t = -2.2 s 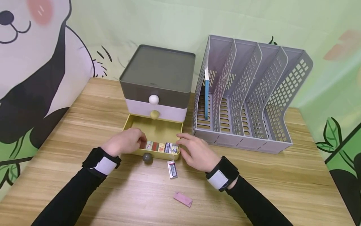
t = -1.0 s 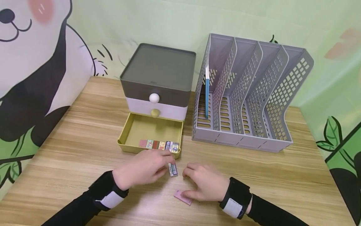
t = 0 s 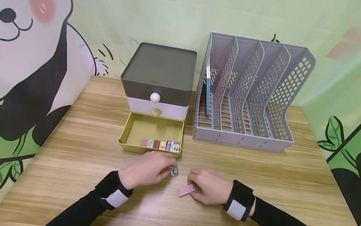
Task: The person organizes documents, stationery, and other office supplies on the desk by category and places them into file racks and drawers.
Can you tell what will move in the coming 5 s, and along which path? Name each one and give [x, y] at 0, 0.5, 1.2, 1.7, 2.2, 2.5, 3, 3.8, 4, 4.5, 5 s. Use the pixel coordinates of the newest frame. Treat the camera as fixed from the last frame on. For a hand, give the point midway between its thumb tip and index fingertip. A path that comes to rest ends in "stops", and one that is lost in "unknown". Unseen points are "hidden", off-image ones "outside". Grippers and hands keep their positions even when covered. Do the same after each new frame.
pink eraser: [186, 190] [187, 159] [183, 137] [181, 139] [168, 134] [153, 129] [138, 135] hidden hidden hidden hidden
right hand: [188, 184] [188, 158] [185, 140] [182, 141] [179, 141] [176, 139] [175, 141] [175, 141] [175, 141] [176, 141] [185, 142]

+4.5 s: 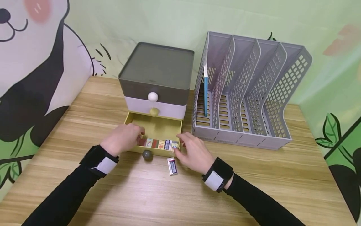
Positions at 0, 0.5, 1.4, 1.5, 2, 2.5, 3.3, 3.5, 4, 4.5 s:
white eraser with dark blue label: [172, 166] [172, 166] [172, 166] [173, 167] [174, 169] [175, 173] [172, 171] [168, 164] [146, 134] [134, 128]
left hand: [142, 136] [155, 138] [172, 166] [172, 166] [172, 168] [176, 173] [172, 169] [169, 163] [150, 135] [138, 128]
right hand: [175, 141] [183, 141] [189, 150] [189, 150] [189, 151] [190, 150] [187, 148] [184, 147] [176, 147] [174, 149]

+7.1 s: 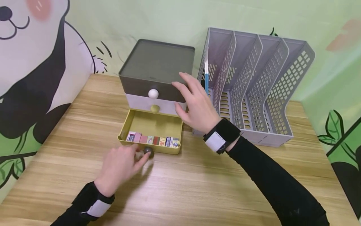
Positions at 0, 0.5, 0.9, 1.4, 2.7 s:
yellow drawer with dark knob: [151, 131] [151, 131] [151, 131] [152, 128] [159, 118]
left hand: [145, 153] [148, 153] [148, 152] [149, 147] [156, 125]

